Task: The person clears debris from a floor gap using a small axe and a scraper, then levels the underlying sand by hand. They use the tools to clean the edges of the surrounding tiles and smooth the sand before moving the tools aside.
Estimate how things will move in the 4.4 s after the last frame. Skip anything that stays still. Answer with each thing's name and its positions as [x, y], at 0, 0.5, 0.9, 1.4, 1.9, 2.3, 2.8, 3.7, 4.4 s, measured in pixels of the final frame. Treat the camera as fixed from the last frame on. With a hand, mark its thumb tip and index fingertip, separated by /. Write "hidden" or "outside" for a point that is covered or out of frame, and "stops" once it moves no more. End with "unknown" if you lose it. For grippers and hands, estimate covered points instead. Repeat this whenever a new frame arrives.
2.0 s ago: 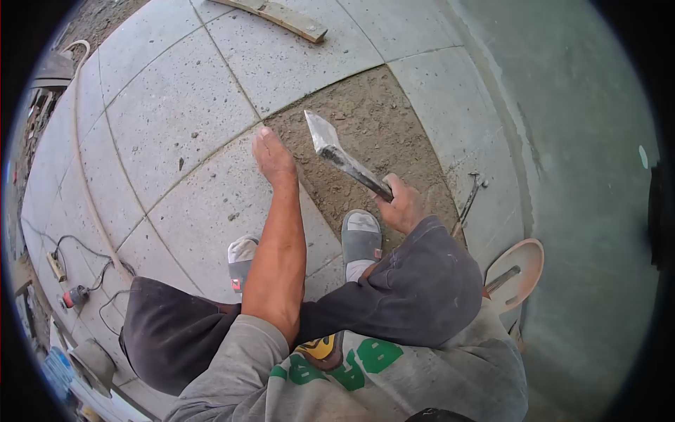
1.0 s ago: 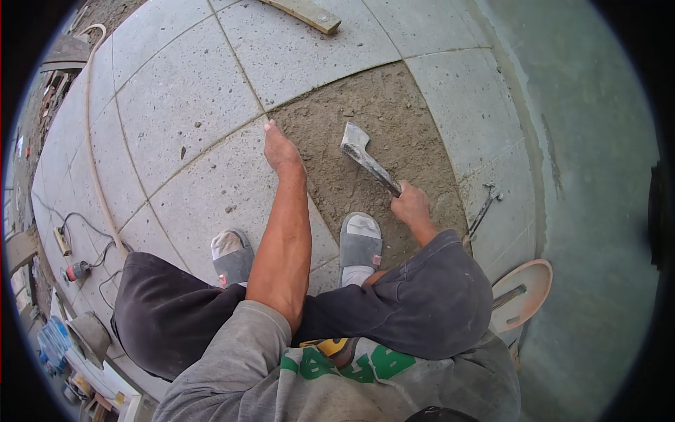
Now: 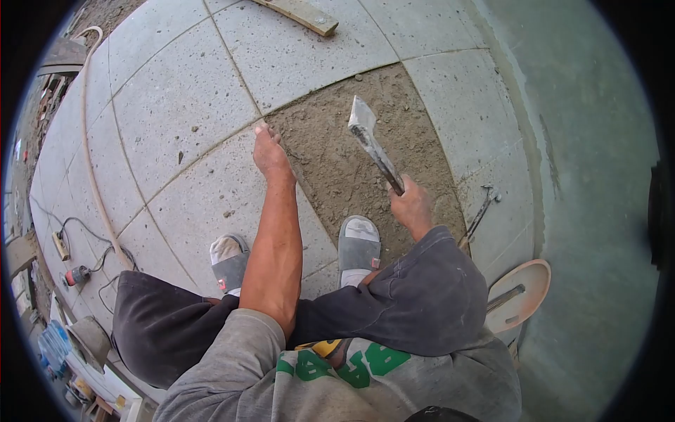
small metal axe: [371, 146] [377, 131] [399, 164] [417, 217] stops
metal scraper (putty knife): hidden hidden hidden hidden [395, 364] [394, 358] [465, 239] [365, 197] [363, 190]
left hand: [259, 126]/[267, 125] [285, 126]/[285, 129] [288, 124]/[292, 130] [317, 123]/[308, 121] [393, 157]/[378, 158] [440, 185]/[431, 179] [335, 156]/[328, 164] [350, 205]/[341, 219] [353, 201]/[351, 219]
right hand: [392, 184]/[399, 182] [399, 163]/[405, 163] [410, 199]/[421, 201] [446, 283]/[453, 286] [423, 352]/[418, 355] [400, 356]/[396, 362] [449, 259]/[455, 253] [363, 203]/[361, 209] [363, 198]/[362, 208]

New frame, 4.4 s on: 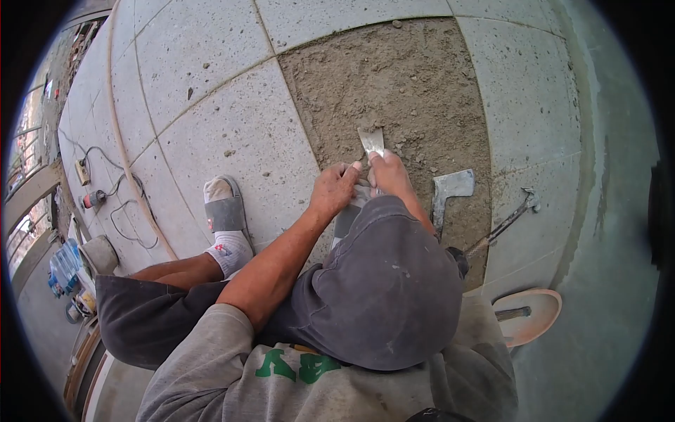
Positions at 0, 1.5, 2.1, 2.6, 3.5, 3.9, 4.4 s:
metal scraper (putty knife): [376, 153] [400, 143] [390, 125] [393, 118] [379, 172] [372, 160] [361, 110]
left hand: [358, 164]/[355, 183] [323, 155]/[275, 123] unknown
right hand: [376, 162]/[374, 173] [393, 144]/[387, 155] [385, 121]/[382, 135] [386, 118]/[382, 131] [374, 166]/[374, 175] [369, 156]/[371, 170] [361, 118]/[360, 133]

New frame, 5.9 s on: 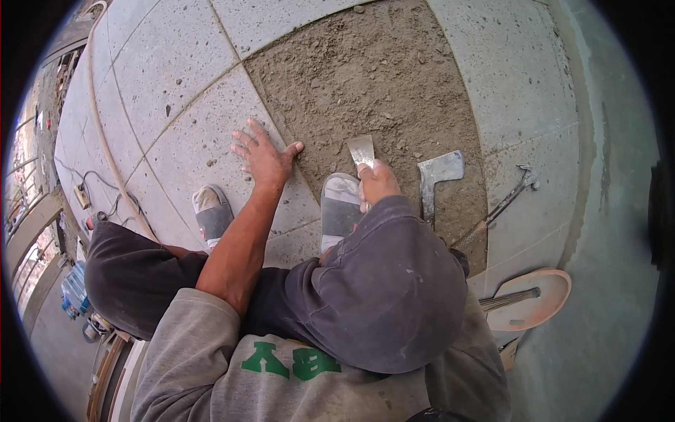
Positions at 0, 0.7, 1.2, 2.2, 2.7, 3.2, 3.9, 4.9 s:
metal scraper (putty knife): [365, 162] [324, 169] [313, 161] [290, 120] [290, 123] [295, 100] [337, 86] [311, 134]
right hand: [363, 167]/[365, 175] [322, 170]/[329, 178] [311, 161]/[319, 166] [283, 125]/[291, 136] [283, 119]/[290, 130] [287, 101]/[294, 112] [327, 94]/[332, 104] [310, 136]/[314, 149]

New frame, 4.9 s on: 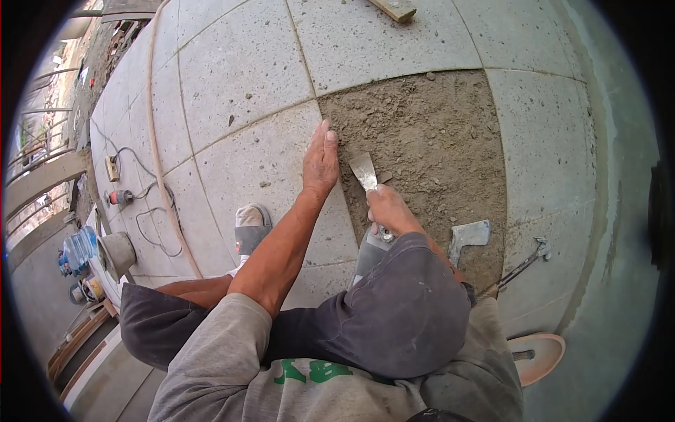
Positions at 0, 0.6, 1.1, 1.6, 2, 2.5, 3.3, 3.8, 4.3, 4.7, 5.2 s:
metal scraper (putty knife): [370, 185] [361, 170] [399, 195] [399, 206] [395, 193] [400, 173] [487, 183] [479, 191] [482, 165] [481, 162] [475, 153]
left hand: [331, 132]/[325, 120] [335, 137]/[326, 125] [366, 152]/[357, 138] [379, 141]/[369, 128] [379, 135]/[371, 123] [386, 134]/[378, 119] [410, 155]/[393, 125] [410, 161]/[393, 125] [411, 167]/[395, 124] [410, 167]/[395, 124] [463, 159]/[443, 148]
right hand: [370, 186]/[369, 198] [364, 194]/[361, 200] [401, 207]/[397, 215] [398, 215]/[397, 216] [392, 208]/[389, 215] [397, 188]/[392, 199] [483, 185]/[476, 190] [479, 185]/[471, 192] [480, 164]/[471, 169] [478, 160]/[468, 169] [476, 148]/[470, 147]

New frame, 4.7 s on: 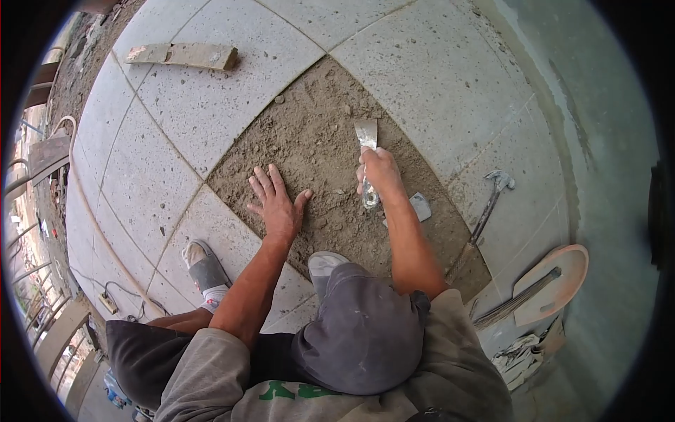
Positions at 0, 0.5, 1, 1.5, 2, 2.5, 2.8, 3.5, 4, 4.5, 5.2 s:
metal scraper (putty knife): [368, 148] [360, 142] [355, 155] [357, 124] [356, 134] [356, 147] [354, 146] [362, 149] [374, 143] [375, 139] [347, 171]
left hand: [307, 193]/[271, 166] [340, 163]/[325, 159] [340, 172]/[333, 182] [345, 145]/[337, 159] [341, 155]/[333, 164] [341, 156]/[332, 160] [341, 162]/[332, 163] [351, 161]/[341, 162] [359, 157]/[349, 158] [355, 158]/[349, 158] [341, 177]/[333, 177]
right hand: [363, 149]/[360, 162] [357, 138]/[351, 139] [351, 152]/[343, 158] [354, 123]/[346, 133] [350, 136]/[341, 144] [350, 141]/[343, 149] [350, 139]/[342, 146] [358, 145]/[352, 151] [364, 139]/[358, 145] [366, 142]/[358, 147] [369, 175]/[374, 161]

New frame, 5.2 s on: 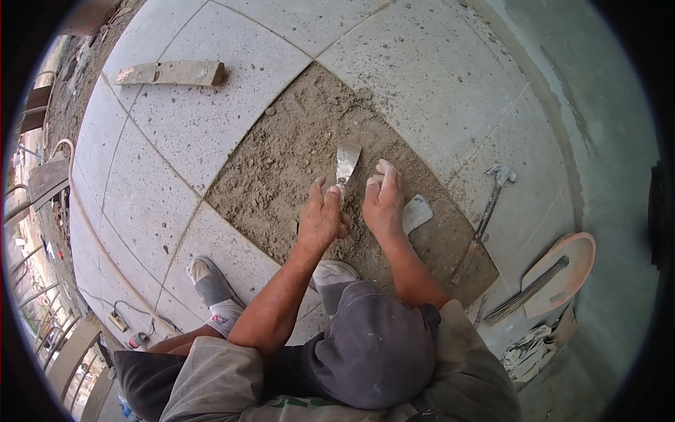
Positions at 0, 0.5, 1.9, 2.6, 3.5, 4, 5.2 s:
metal scraper (putty knife): [343, 179] [320, 164] [270, 60] [288, 68] [295, 101] [309, 70] [284, 84]
left hand: [336, 187]/[330, 186] [239, 186]/[225, 173] [232, 207]/[204, 210] [234, 208]/[205, 211] [160, 164]/[146, 182] stops
right hand: [366, 182]/[369, 167] [320, 163]/[310, 141] [249, 51]/[257, 48] [274, 49]/[283, 51] [301, 42]/[308, 51] [318, 34]/[324, 43] [296, 47]/[298, 55]

